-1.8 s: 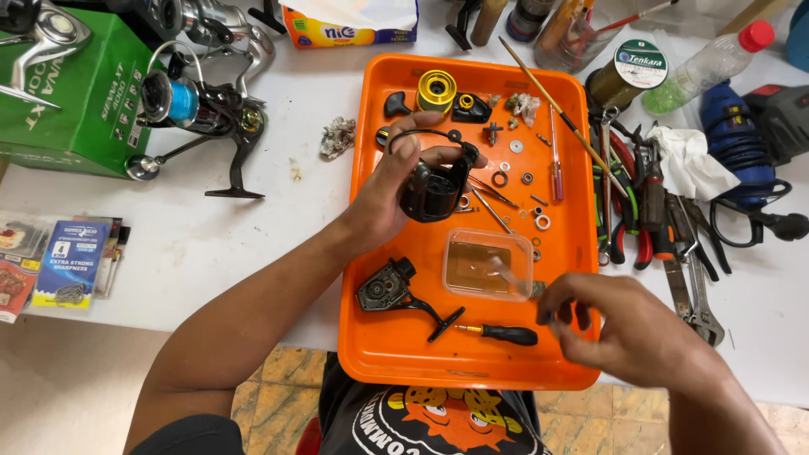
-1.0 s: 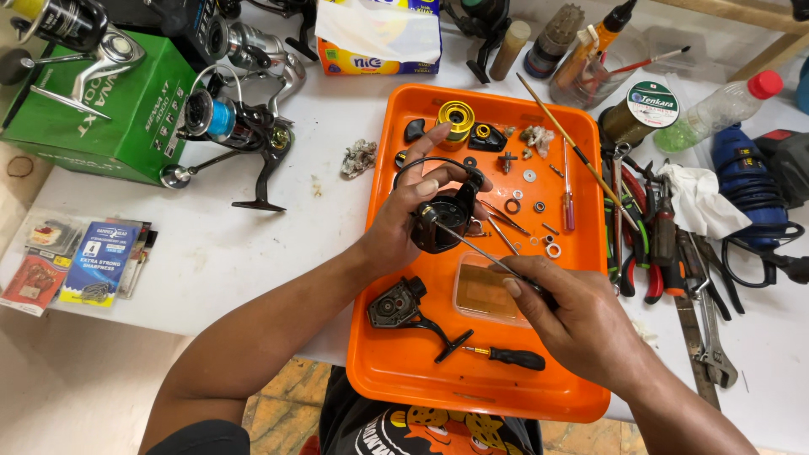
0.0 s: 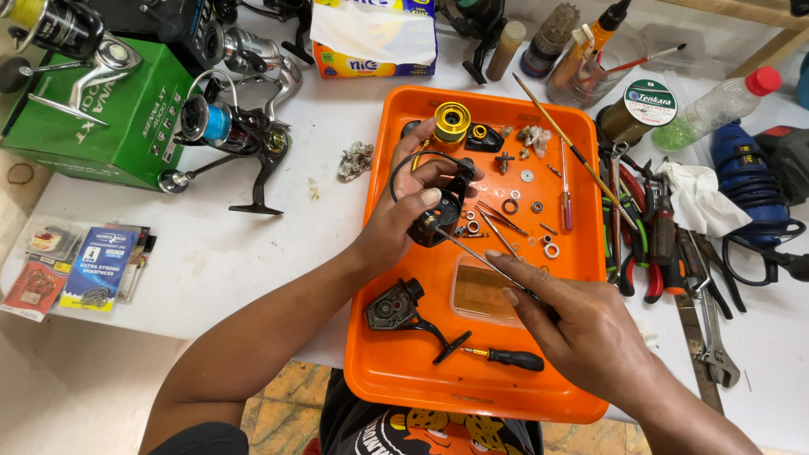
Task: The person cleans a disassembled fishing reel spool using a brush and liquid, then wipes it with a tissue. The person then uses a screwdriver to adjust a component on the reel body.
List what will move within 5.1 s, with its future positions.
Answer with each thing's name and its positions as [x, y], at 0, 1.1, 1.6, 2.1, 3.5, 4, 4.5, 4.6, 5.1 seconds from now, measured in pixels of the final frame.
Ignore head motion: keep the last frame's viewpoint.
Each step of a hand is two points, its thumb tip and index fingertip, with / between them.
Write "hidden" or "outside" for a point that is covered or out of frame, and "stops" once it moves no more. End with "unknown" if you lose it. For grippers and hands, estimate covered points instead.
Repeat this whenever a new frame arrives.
black reel rotor with bail wire: [436, 206] [419, 193] [419, 193] [419, 194] [428, 187] [443, 205] [446, 207] stops
long thin screwdriver: [503, 273] [475, 245] [477, 248] [477, 248] [514, 253] [518, 268] [519, 266] [522, 264] [521, 259]
left hand: [434, 194]/[437, 128] [396, 183]/[431, 167] [397, 186]/[429, 167] [397, 186]/[428, 168] [458, 237]/[419, 103] [468, 287]/[475, 155] [471, 278]/[468, 158] [473, 271]/[467, 157] [479, 260]/[466, 169]
right hand: [514, 298]/[493, 254] [508, 272]/[468, 235] [524, 274]/[470, 238] [534, 266]/[468, 234] [518, 264]/[494, 280] [509, 259]/[546, 308] [517, 257]/[545, 308] [519, 252]/[540, 298] [519, 250]/[552, 284]

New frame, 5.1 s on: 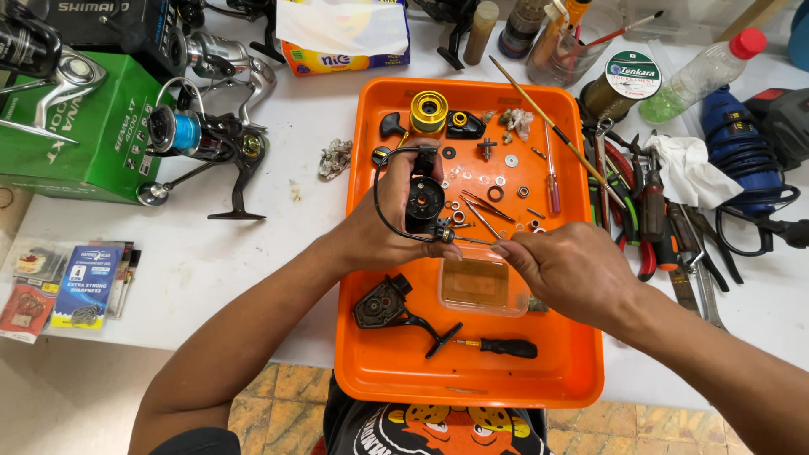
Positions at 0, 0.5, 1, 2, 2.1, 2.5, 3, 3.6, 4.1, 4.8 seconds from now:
black reel rotor with bail wire: [423, 197] [425, 200] [427, 201] [417, 197] [416, 195] [412, 189] [427, 205] [422, 206] [409, 207] [411, 204]
long thin screwdriver: [503, 248] [503, 248] [506, 238] [502, 216] [502, 214] [506, 205] [506, 213] [497, 240] [486, 244] [489, 245]
left hand: [456, 252]/[438, 161] [462, 253]/[436, 171] [468, 247]/[436, 179] [463, 223]/[423, 182] [460, 220]/[422, 182] [450, 210]/[425, 178] [424, 215]/[440, 188] [437, 250]/[449, 168] [400, 243]/[445, 164] [401, 244]/[446, 162]
right hand: [499, 239]/[536, 271] [502, 246]/[536, 265] [506, 238]/[543, 250] [506, 213]/[545, 228] [504, 210]/[545, 227] [502, 204]/[548, 220] [483, 222]/[556, 236] [524, 248]/[529, 254] [488, 256]/[466, 242] [484, 252]/[491, 266]

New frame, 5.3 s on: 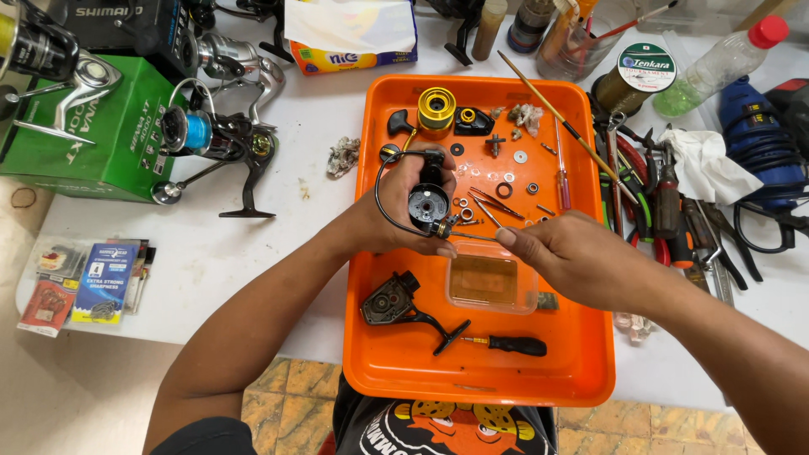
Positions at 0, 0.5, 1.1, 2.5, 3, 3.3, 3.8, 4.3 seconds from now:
long thin screwdriver: [506, 241] [511, 234] [516, 244] [512, 233] [509, 225] [510, 220] [496, 223] [499, 217]
left hand: [455, 260]/[453, 169] [465, 243]/[440, 170] [471, 257]/[447, 181] [475, 249]/[442, 198] [474, 240]/[440, 198] [474, 235]/[442, 202] [455, 237]/[439, 179] [464, 233]/[442, 191]
right hand: [504, 225]/[551, 275] [512, 227]/[551, 268] [515, 239]/[560, 266] [500, 235]/[570, 252] [502, 229]/[573, 243] [504, 224]/[574, 235] [495, 223]/[553, 247] [496, 221]/[562, 240]

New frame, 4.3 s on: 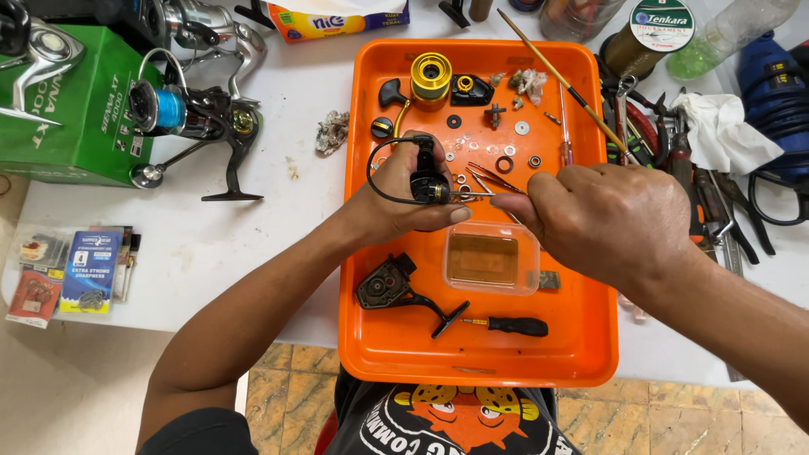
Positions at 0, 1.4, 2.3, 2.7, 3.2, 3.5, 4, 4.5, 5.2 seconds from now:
black reel rotor with bail wire: [427, 182] [430, 182] [428, 180] [432, 186] [429, 162] [408, 157] [413, 211] [416, 182] [414, 154]
long thin screwdriver: [503, 195] [508, 193] [502, 177] [508, 171] [502, 125] [554, 117] [581, 153] [561, 180] [581, 246]
left hand: [465, 213]/[441, 167] [472, 210]/[441, 177] [471, 199]/[434, 184] [470, 200]/[432, 216] [460, 149]/[459, 182] [428, 161]/[428, 142] [372, 218]/[468, 193] [403, 198]/[461, 139] [458, 199]/[435, 120]
right hand: [500, 199]/[571, 218] [496, 193]/[565, 208] [488, 183]/[578, 195] [484, 178]/[581, 186] [485, 123]/[572, 141] [538, 119]/[595, 146] [579, 160]/[567, 167] [556, 189]/[555, 190] [566, 257]/[591, 189]

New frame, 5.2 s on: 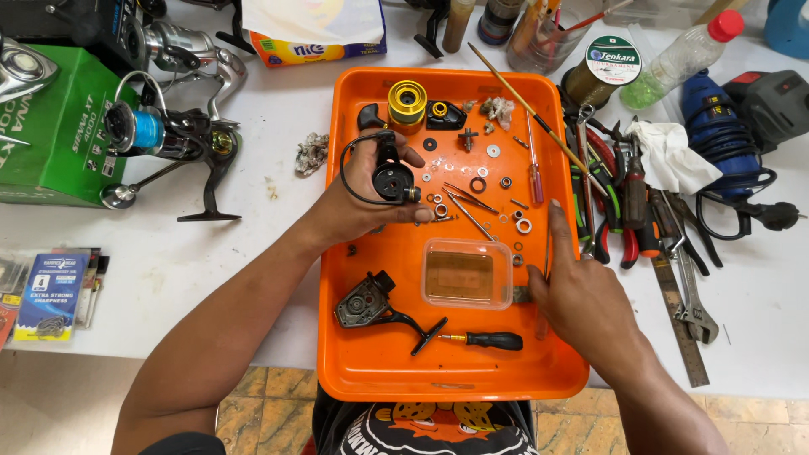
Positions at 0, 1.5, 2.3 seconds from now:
long thin screwdriver: [549, 263] [541, 292] [541, 292]
short black screwdriver with gold collar: [483, 339] [471, 344] [566, 188]
left hand: [433, 219]/[410, 144] [400, 190]/[419, 133] [393, 186]/[419, 136]
right hand: [536, 273]/[556, 209] [474, 343]/[494, 344] [553, 192]/[554, 196]

